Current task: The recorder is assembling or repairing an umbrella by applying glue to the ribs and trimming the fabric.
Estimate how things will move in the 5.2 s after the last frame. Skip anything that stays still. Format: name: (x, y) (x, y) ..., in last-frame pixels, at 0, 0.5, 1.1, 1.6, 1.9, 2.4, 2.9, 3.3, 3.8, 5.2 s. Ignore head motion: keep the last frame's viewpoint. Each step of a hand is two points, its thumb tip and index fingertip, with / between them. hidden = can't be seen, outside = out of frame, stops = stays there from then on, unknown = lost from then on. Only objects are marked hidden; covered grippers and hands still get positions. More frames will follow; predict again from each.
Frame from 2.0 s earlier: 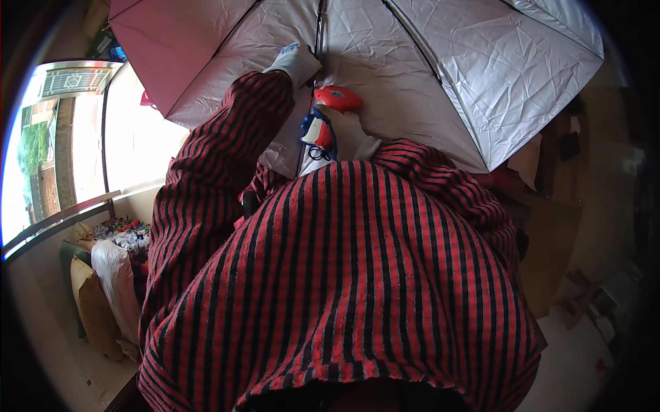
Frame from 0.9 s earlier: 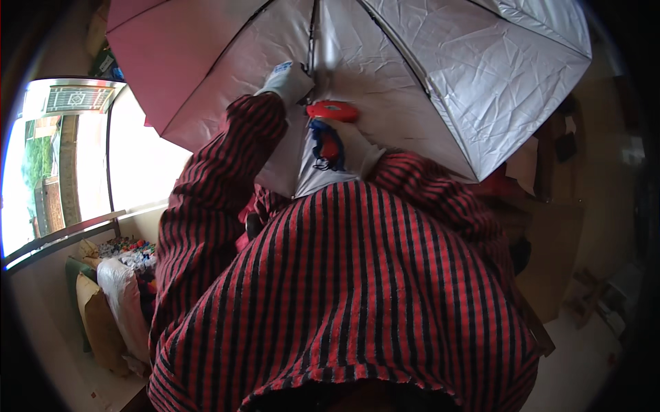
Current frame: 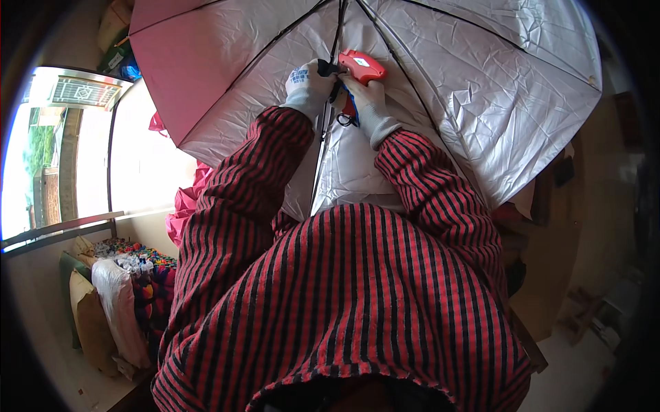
open pink umbrella with silver lining: (356, 39) (365, 36) (363, 35) (363, 60) (363, 89) (368, 95) (369, 99) (370, 99) (370, 97) (367, 28)
red tagging gun: (362, 68) (370, 63) (368, 58) (378, 84) (358, 136) (353, 144) (355, 146) (358, 148) (356, 144) (382, 60)
left hand: (334, 74)/(325, 70) (333, 70)/(329, 67) (337, 71)/(334, 69) (338, 76)/(332, 79) (336, 108)/(324, 109) (328, 115)/(323, 113) (329, 112)/(323, 111) (327, 116)/(323, 114) (329, 112)/(325, 112) (347, 67)/(338, 62)
right hand: (343, 72)/(344, 72) (352, 96)/(349, 72) (351, 72)/(346, 71) (359, 88)/(353, 93) (342, 157)/(342, 138) (338, 161)/(335, 144) (334, 160)/(336, 159) (331, 185)/(332, 154) (337, 157)/(327, 150) (363, 66)/(360, 66)

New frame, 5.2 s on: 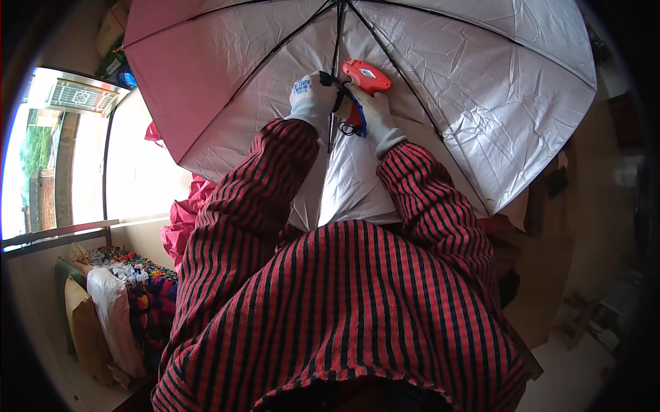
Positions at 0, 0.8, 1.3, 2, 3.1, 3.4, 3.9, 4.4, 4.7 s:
open pink umbrella with silver lining: (353, 46) (357, 48) (356, 49) (354, 51) (351, 54) (357, 103) (359, 109) stops
red tagging gun: (366, 78) (365, 80) (362, 81) (363, 76) (362, 78) (365, 134) (352, 159) stops
left hand: (334, 85)/(325, 80) (333, 81)/(326, 79) (332, 81)/(326, 80) (329, 81)/(324, 81) (327, 86)/(323, 85) (332, 114)/(324, 119) (330, 125)/(321, 123) stops
right hand: (348, 84)/(346, 84) (346, 86)/(345, 84) (345, 89)/(343, 87) (353, 117)/(347, 86) (352, 84)/(344, 89) (349, 139)/(350, 143) (328, 169)/(329, 163) (332, 181)/(336, 160) (340, 160)/(337, 163)

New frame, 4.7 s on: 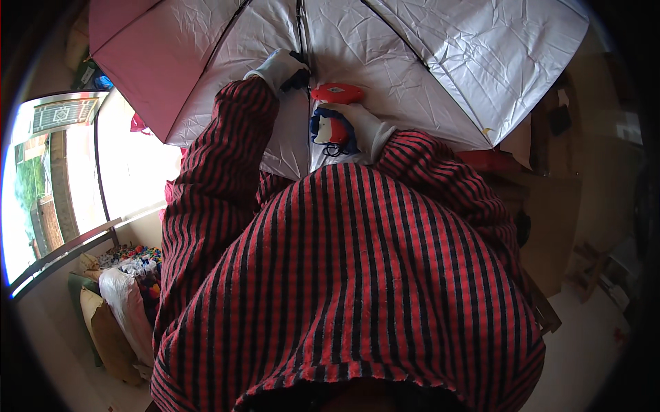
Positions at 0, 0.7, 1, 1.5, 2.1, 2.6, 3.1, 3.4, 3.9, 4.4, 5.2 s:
open pink umbrella with silver lining: (340, 51) (321, 29) (313, 4) outside outside outside (320, 11) (333, 49) (337, 50) (343, 50) (329, 28)
red tagging gun: (336, 95) (328, 70) (336, 29) (329, 22) (331, 18) (326, 14) (337, 28) (336, 92) (330, 103) (333, 102) (325, 93)
left hand: (308, 69)/(304, 72) (245, 47)/(239, 45) (217, 44)/(206, 40) (299, 29)/(289, 28) (293, 31)/(290, 30) (294, 30)/(289, 31) (294, 39)/(290, 38) (301, 69)/(295, 67) (305, 72)/(296, 71) (304, 71)/(298, 73) (299, 70)/(297, 68)
right hand: (324, 103)/(322, 107) (314, 84)/(316, 83) (315, 40)/(315, 37) (311, 32)/(311, 31) (320, 48)/(312, 30) (310, 27)/(303, 28) (322, 36)/(317, 43) (318, 100)/(316, 103) (306, 122)/(308, 106) (323, 148)/(311, 112) (316, 104)/(307, 112)

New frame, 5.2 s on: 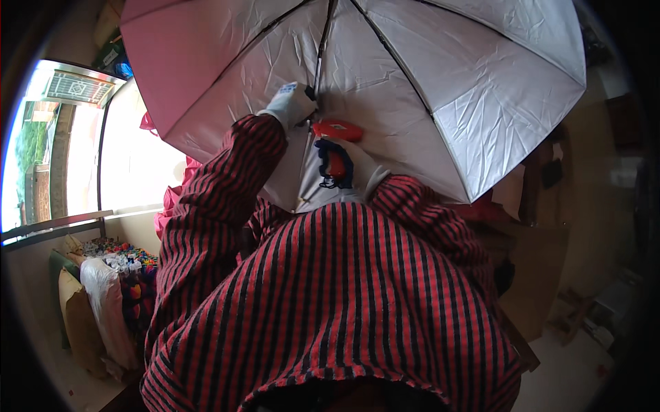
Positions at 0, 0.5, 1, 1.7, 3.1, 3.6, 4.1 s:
open pink umbrella with silver lining: (351, 70) (343, 42) (349, 38) hidden (350, 80) (360, 90) (359, 88)
red tagging gun: (338, 132) (364, 71) (351, 65) (351, 64) (354, 108) (346, 138) (346, 136)
left hand: (317, 106)/(315, 104) (273, 63)/(262, 54) (324, 68)/(319, 62) unknown
right hand: (328, 141)/(320, 146) (346, 81)/(345, 79) (331, 72)/(331, 72) (337, 71)/(334, 69) (336, 118)/(334, 119) (326, 146)/(325, 148) (333, 172)/(329, 145)

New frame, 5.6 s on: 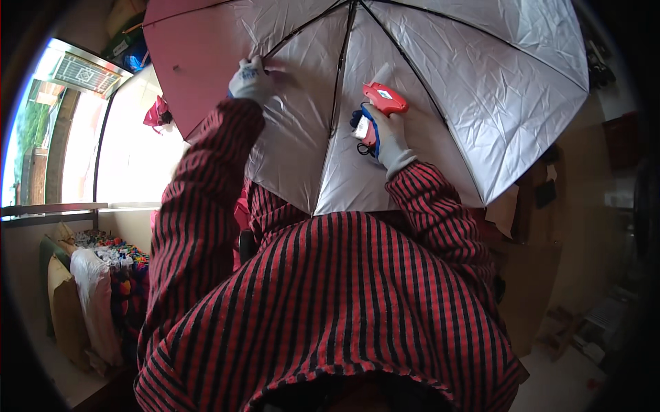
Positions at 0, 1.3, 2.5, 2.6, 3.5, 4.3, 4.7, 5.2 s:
open pink umbrella with silver lining: (361, 62) (374, 40) (367, 40) (369, 41) (366, 92) stops
red tagging gun: (385, 99) (377, 64) (373, 63) (378, 63) (355, 143) (359, 143) stops
left hand: (269, 74)/(259, 58) (342, 67)/(336, 65) (343, 70)/(340, 67) (339, 67)/(337, 64) (336, 108)/(330, 107) (332, 107)/(326, 108) (335, 109)/(328, 109) (337, 112)/(332, 113)
right hand: (366, 106)/(365, 105) (361, 71)/(357, 69) (356, 66)/(353, 69) (351, 91)/(352, 83) (336, 153)/(336, 152) (343, 150)/(341, 150) (346, 146)/(339, 149) (349, 145)/(338, 147)

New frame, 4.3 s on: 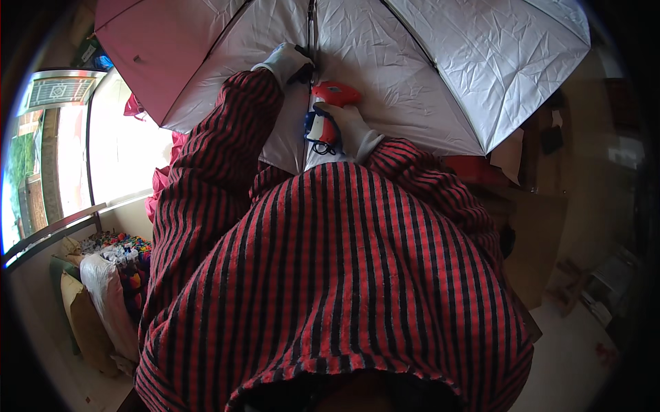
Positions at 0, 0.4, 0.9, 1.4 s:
open pink umbrella with silver lining: (343, 51) (340, 51) (341, 47) (339, 17)
red tagging gun: (336, 95) (335, 93) (338, 90) (351, 89)
right hand: (321, 103)/(319, 105) (324, 99)/(318, 103) (329, 99)/(318, 102) (340, 95)/(334, 98)

